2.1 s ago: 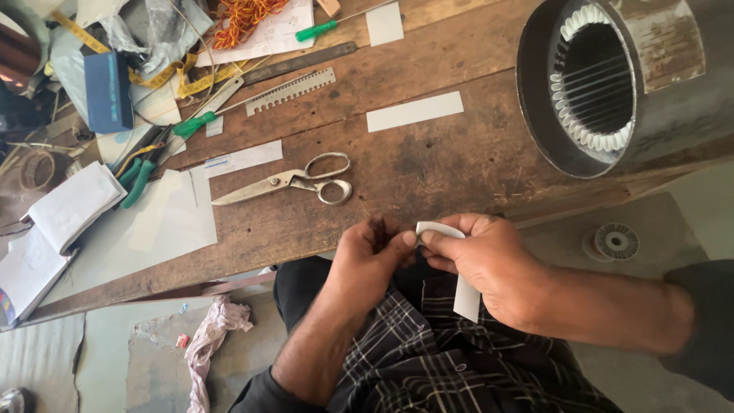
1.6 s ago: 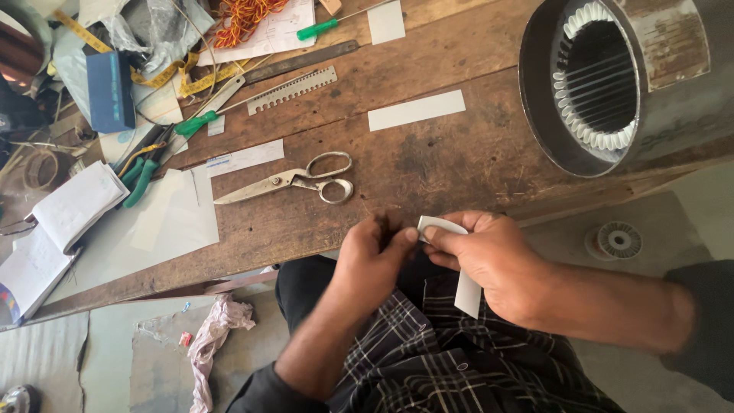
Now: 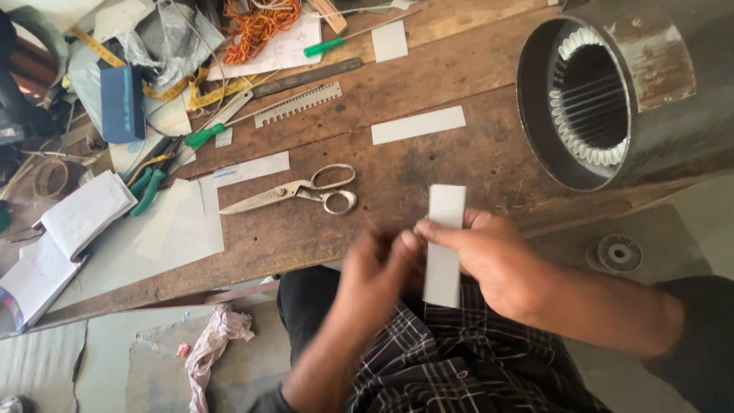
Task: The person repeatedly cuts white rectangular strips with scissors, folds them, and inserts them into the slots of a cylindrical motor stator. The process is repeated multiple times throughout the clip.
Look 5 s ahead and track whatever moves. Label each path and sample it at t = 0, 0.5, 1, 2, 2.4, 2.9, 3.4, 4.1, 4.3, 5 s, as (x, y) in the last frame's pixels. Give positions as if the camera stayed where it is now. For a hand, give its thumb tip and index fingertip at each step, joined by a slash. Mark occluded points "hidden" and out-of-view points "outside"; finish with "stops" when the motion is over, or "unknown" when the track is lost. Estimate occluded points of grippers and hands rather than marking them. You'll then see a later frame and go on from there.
white insulation paper strip: (444, 245) (449, 221) (424, 276) (451, 240) (456, 242) (457, 242) (453, 243) (454, 247) (453, 243) (455, 239)
left hand: (416, 237)/(411, 235) (356, 232)/(364, 233) (365, 245)/(373, 235) (415, 236)/(413, 238) (422, 239)/(419, 242) (419, 239)/(418, 239) (420, 240)/(414, 242) (419, 239)/(413, 237) (418, 233)/(412, 228) (415, 238)/(408, 234)
right hand: (429, 227)/(424, 227) (451, 197)/(448, 201) (466, 188)/(456, 204) (433, 240)/(430, 239) (435, 243)/(431, 241) (436, 243)/(431, 241) (433, 244)/(430, 242) (429, 249)/(426, 252) (430, 244)/(424, 245) (432, 241)/(431, 243)

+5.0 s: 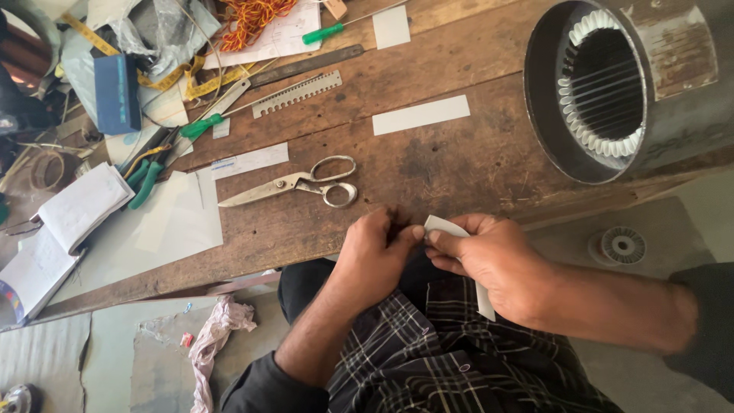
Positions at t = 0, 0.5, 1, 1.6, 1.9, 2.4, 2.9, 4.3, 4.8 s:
white insulation paper strip: (458, 233) (459, 228) (460, 233) (454, 234) (428, 229) (422, 215) (406, 271) (428, 226) (447, 210)
large metal scissors: (295, 181) (295, 181) (295, 181) (295, 181) (295, 181) (295, 181) (295, 181) (415, 190) (407, 187)
left hand: (417, 231)/(409, 227) (418, 224)/(410, 220) (420, 232)/(411, 225) (421, 219)/(420, 221) (381, 204)/(382, 202) (388, 208)/(395, 197) (436, 211)/(429, 208) (447, 192)/(422, 179) (447, 191)/(422, 176)
right hand: (434, 234)/(433, 237) (436, 229)/(434, 229) (435, 233)/(430, 235) (428, 238)/(421, 240) (440, 231)/(434, 237) (460, 220)/(448, 232) (452, 224)/(449, 231) (468, 206)/(460, 222) (470, 204)/(456, 218)

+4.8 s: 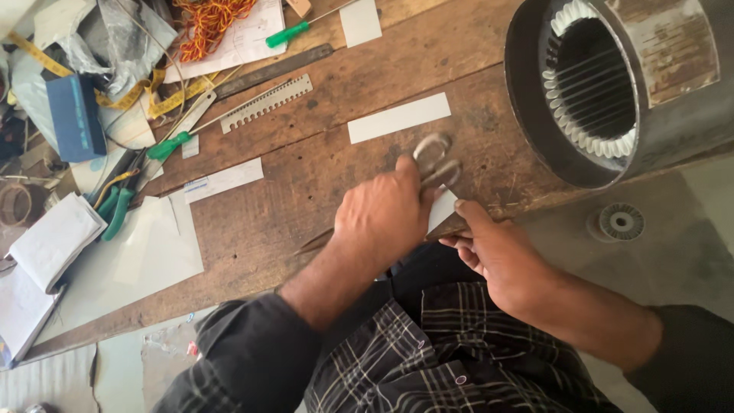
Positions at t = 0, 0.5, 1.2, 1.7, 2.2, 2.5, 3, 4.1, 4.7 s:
white insulation paper strip: (438, 213) (418, 236) (419, 238) (463, 193) (439, 194) (444, 195) (441, 194) (441, 230) (444, 198)
large metal scissors: (390, 201) (384, 193) (383, 180) (409, 172) (340, 238) (342, 240) (339, 239) (354, 219) (345, 229)
left hand: (434, 200)/(407, 184) (429, 191)/(399, 184) (429, 174)/(397, 170) (461, 174)/(421, 157) (378, 222)/(353, 215) (374, 228)/(352, 216) (374, 224)/(351, 217) (390, 205)/(371, 200) (387, 204)/(364, 204)
right hand: (461, 207)/(447, 222) (461, 209)/(447, 224) (463, 211)/(450, 222) (440, 212)/(432, 225) (426, 215)/(421, 226) (406, 232)/(397, 241) (400, 231)/(395, 243) (478, 214)/(481, 234) (424, 208)/(416, 238)

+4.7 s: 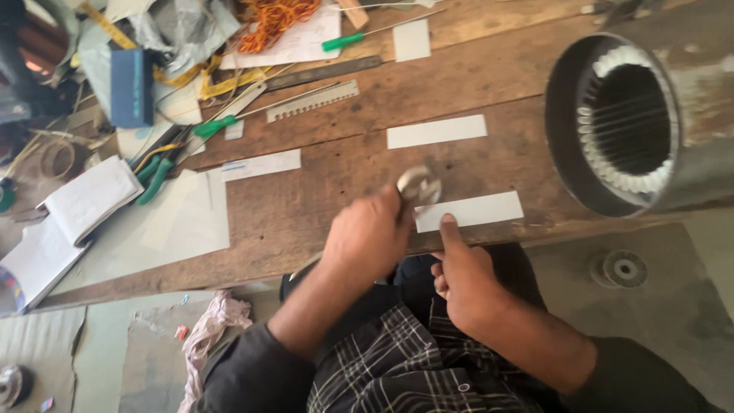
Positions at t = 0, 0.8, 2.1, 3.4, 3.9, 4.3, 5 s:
white insulation paper strip: (469, 212) (466, 211) (445, 226) (448, 229) (463, 224) (429, 234) (469, 271)
large metal scissors: (376, 223) (367, 220) (347, 231) (417, 196) (420, 214) (331, 197) (304, 189)
left hand: (417, 207)/(393, 205) (400, 214)/(383, 199) (403, 230)/(358, 205) (455, 198)/(433, 184) (455, 210)/(439, 197) (339, 198)/(347, 171) (466, 259)/(467, 250)
right hand: (448, 219)/(436, 247) (430, 231)/(434, 253) (480, 231)/(473, 246) (482, 228)/(480, 252) (480, 228)/(479, 253) (484, 225)/(482, 250) (490, 263)/(481, 269)

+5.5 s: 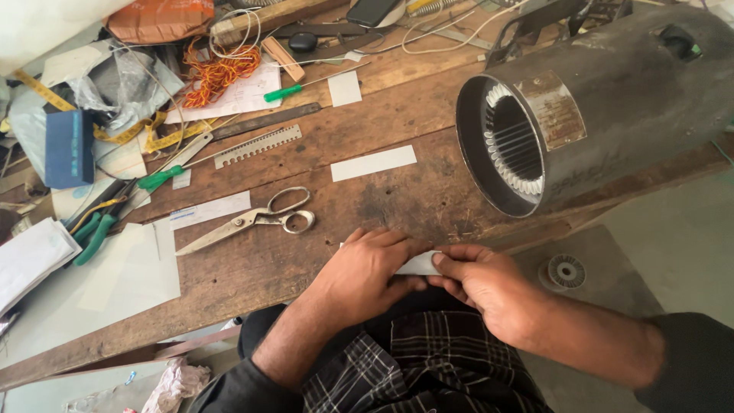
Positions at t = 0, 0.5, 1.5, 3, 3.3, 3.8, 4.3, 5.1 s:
white insulation paper strip: (413, 265) (432, 239) hidden hidden hidden hidden hidden (479, 133)
left hand: (422, 287)/(427, 246) (443, 252)/(445, 226) (466, 152)/(481, 131) (475, 148)/(482, 126) (467, 154)/(486, 126) (465, 151)/(479, 122) (458, 158)/(474, 124) (451, 158)/(462, 130)
right hand: (440, 260)/(437, 257) (465, 242)/(456, 242) (464, 247)/(457, 268) stops

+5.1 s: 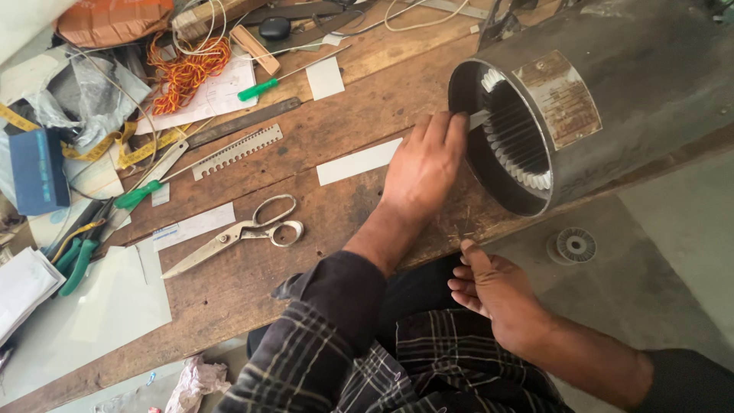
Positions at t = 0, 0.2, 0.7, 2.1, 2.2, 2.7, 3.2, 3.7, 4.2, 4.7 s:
white insulation paper strip: (360, 162) (360, 162) (360, 162) (405, 264) (393, 269) (359, 300) (408, 308) (406, 291) (426, 315) (424, 318)
left hand: (448, 148)/(458, 116) (464, 145)/(471, 111) (470, 134)/(474, 114) (369, 266)/(363, 248) (344, 253)/(334, 237) (290, 281)/(297, 271) (368, 282)/(362, 274) (367, 287)/(370, 291) (375, 284)/(375, 286) (369, 285)/(370, 294)
right hand: (468, 246)/(463, 266) (469, 246)/(464, 264) (468, 248)/(463, 266) (440, 261)/(431, 262) (427, 266)/(420, 268) (432, 234)/(420, 249) (387, 275)/(381, 280) (391, 286)/(387, 285) stops

